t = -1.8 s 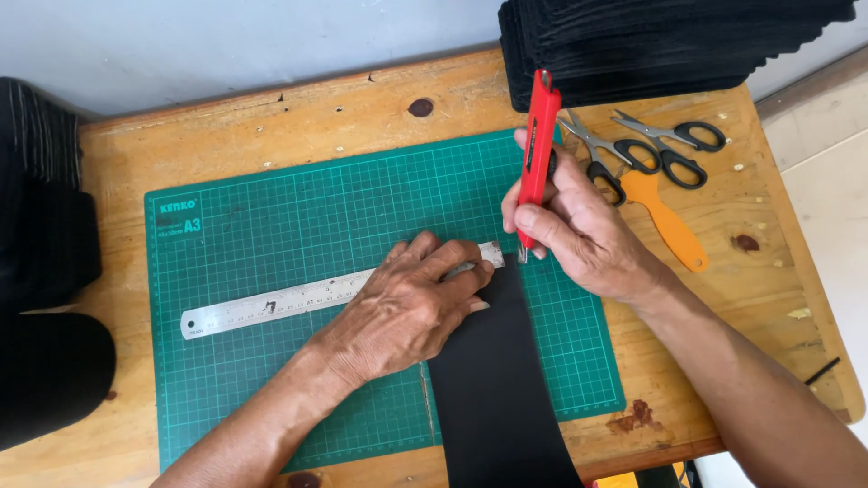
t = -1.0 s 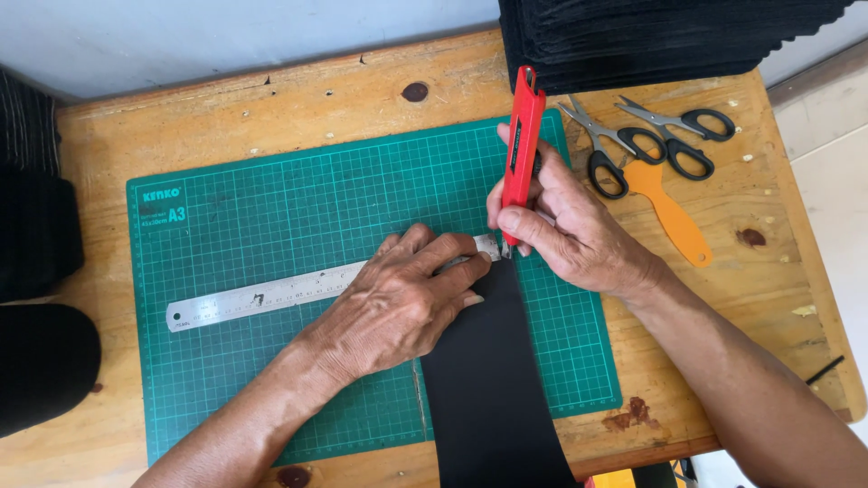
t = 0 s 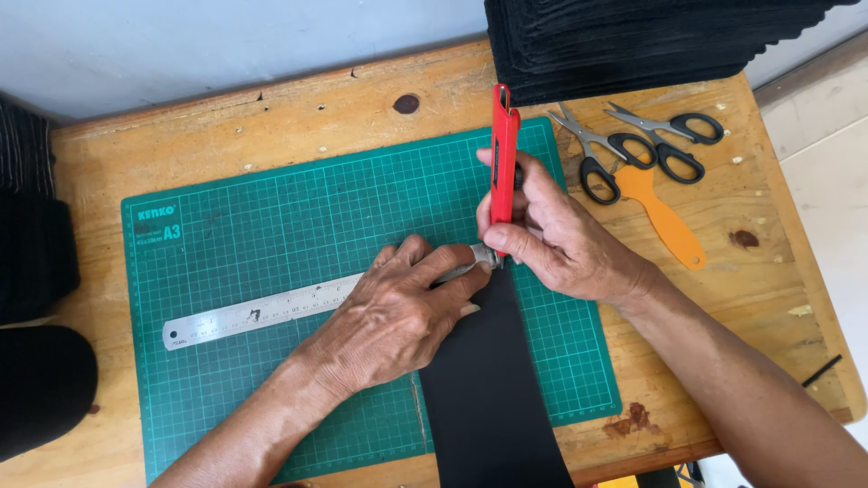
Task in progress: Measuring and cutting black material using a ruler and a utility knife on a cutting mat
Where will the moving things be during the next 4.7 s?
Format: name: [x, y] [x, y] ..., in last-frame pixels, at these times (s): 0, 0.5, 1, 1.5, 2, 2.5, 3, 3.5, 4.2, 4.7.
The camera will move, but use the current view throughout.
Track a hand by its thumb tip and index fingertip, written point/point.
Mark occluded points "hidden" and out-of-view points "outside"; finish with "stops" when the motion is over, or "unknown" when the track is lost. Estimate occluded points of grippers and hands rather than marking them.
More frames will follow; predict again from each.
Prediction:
red utility knife: [503, 171] [501, 170] [504, 170] [509, 166] [515, 170] [514, 171] [506, 177] [503, 177] [525, 156] [517, 176]

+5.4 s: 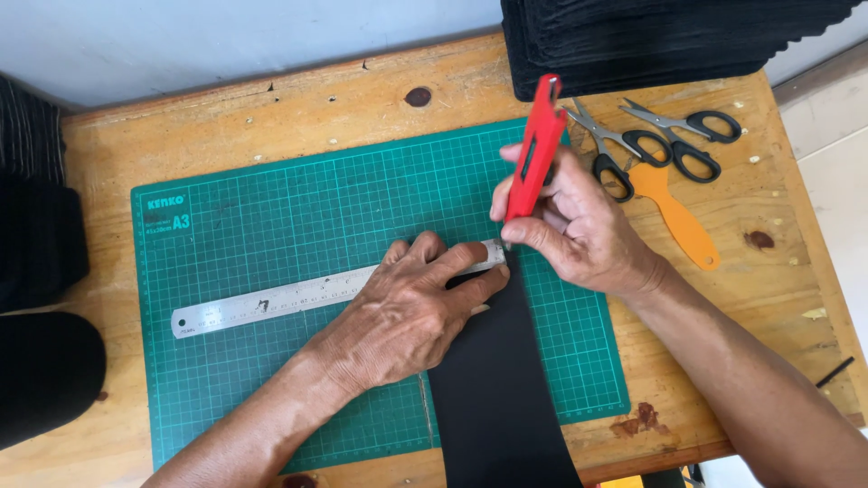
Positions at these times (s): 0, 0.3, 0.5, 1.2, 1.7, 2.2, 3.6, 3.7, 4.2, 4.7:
red utility knife: [533, 160] [531, 174] [531, 175] [528, 165] [563, 184] [538, 220] stops
steel ruler: [339, 287] [340, 288] [339, 288] [340, 289] [334, 292] [338, 289] [333, 295] [334, 292] [330, 296] [329, 241]
left hand: [485, 298]/[504, 272] [483, 297]/[505, 272] [485, 299]/[504, 272] [484, 301]/[505, 272] [483, 302]/[500, 271] [484, 303]/[494, 274] [440, 296]/[428, 273] [425, 295]/[422, 260] [397, 290]/[395, 259] [345, 225]/[349, 225]
right hand: [505, 229]/[503, 156] [508, 246]/[499, 162] [509, 244]/[498, 163] [502, 237]/[499, 159] [567, 221]/[569, 157] [512, 262]/[516, 243] [542, 244]/[484, 224] [542, 248]/[519, 244] [560, 440]/[569, 406] [534, 427]/[550, 401]

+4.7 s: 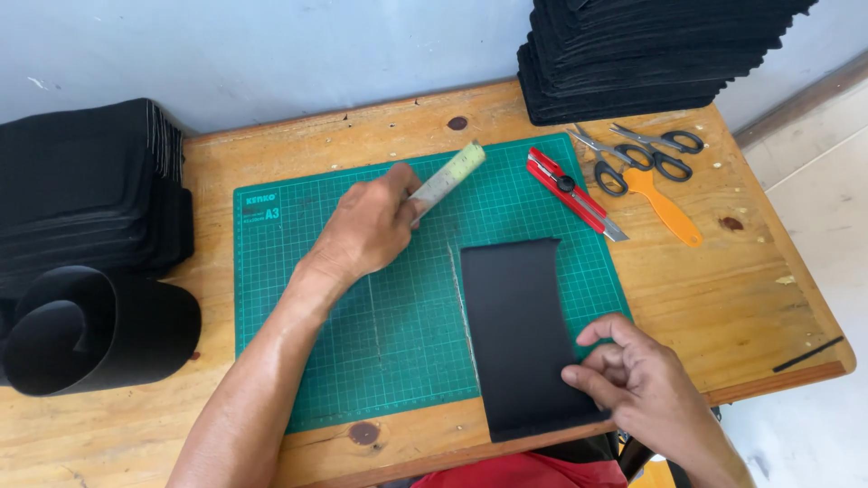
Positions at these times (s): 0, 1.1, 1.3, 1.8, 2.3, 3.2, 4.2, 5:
steel ruler: [400, 217] [462, 252] [475, 272] [475, 278] [463, 266] [492, 264] stops
black material sheet: [519, 338] [495, 278] [498, 276] [492, 275] [479, 263] [483, 254] stops
left hand: [414, 204]/[416, 205] [467, 220]/[460, 174] [487, 250]/[475, 170] [441, 205]/[448, 189] [465, 261]/[461, 198] [494, 268]/[488, 202] [521, 348]/[490, 209] [500, 297]/[487, 206]
right hand: [567, 374]/[579, 351] [522, 306]/[519, 287] [524, 308]/[521, 289] [524, 315]/[516, 296] [518, 332]/[513, 298] [517, 339]/[516, 299] [539, 343]/[530, 340] [530, 343]/[531, 343]

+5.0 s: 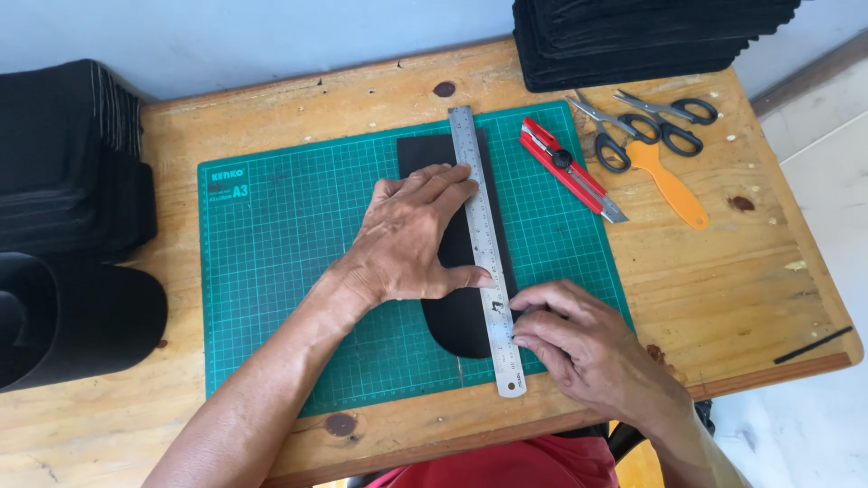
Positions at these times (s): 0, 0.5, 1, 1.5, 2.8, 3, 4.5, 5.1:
left hand: [486, 285]/[474, 185] [485, 282]/[470, 187] [491, 280]/[476, 189] [502, 285]/[482, 190] [515, 320]/[489, 197] [519, 327]/[491, 198] [499, 295]/[485, 218] [497, 293]/[478, 214]
right hand: [517, 337]/[518, 336] [493, 158]/[492, 142] [487, 144]/[481, 117] [484, 143]/[474, 125] [541, 333]/[540, 331] [541, 324]/[531, 329] [525, 279]/[519, 264] [491, 140]/[486, 116]

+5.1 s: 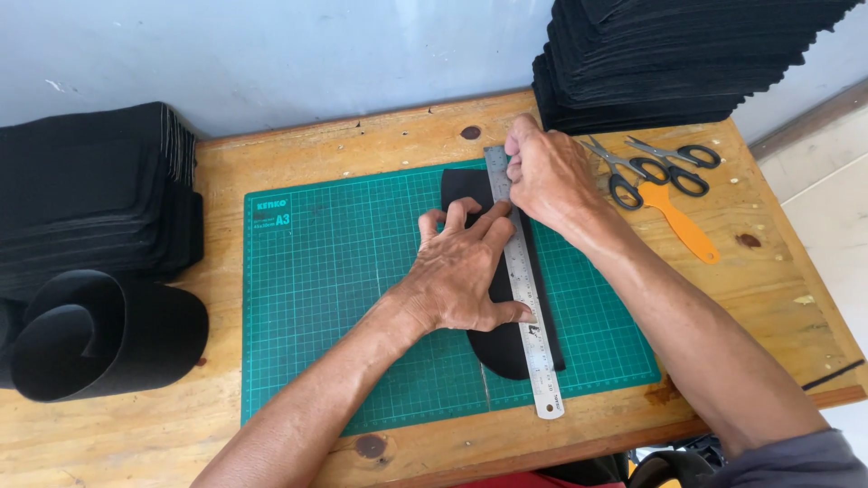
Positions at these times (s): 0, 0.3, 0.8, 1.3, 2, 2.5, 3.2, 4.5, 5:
left hand: [527, 317]/[508, 243] [526, 315]/[507, 249] [528, 313]/[506, 248] [531, 315]/[508, 248] [531, 313]/[505, 253] [535, 314]/[506, 254] [534, 340]/[510, 243] [538, 350]/[514, 239] [540, 348]/[513, 242]
right hand: [516, 177]/[511, 155] [515, 169]/[515, 153] [515, 176]/[499, 179] [506, 186]/[505, 185] [520, 170]/[507, 163] [514, 175]/[507, 168] [574, 371]/[566, 364] [576, 373]/[570, 360] [574, 344]/[560, 350]

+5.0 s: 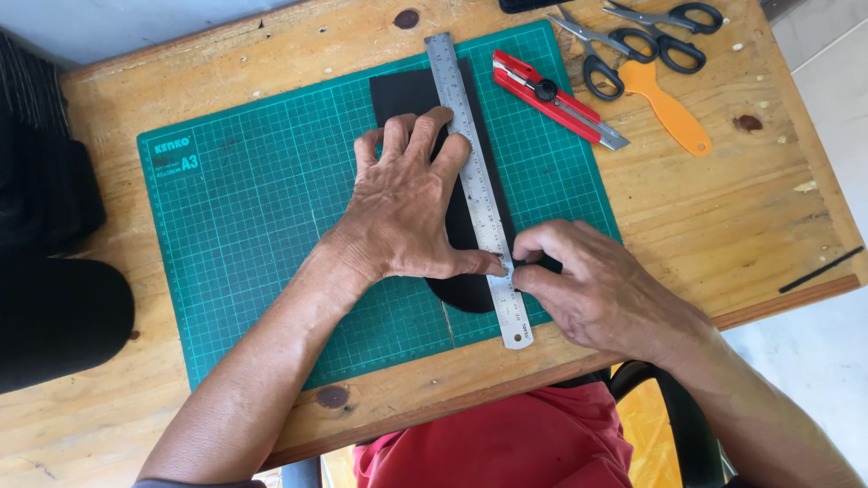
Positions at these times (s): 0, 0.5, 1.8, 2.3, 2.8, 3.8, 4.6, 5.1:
right hand: [533, 270]/[518, 278] [537, 287]/[521, 282] [518, 281]/[519, 289] [521, 189]/[511, 208] [457, 66]/[452, 60] [451, 80]/[447, 54] [489, 145]/[486, 133] [526, 278]/[532, 291]

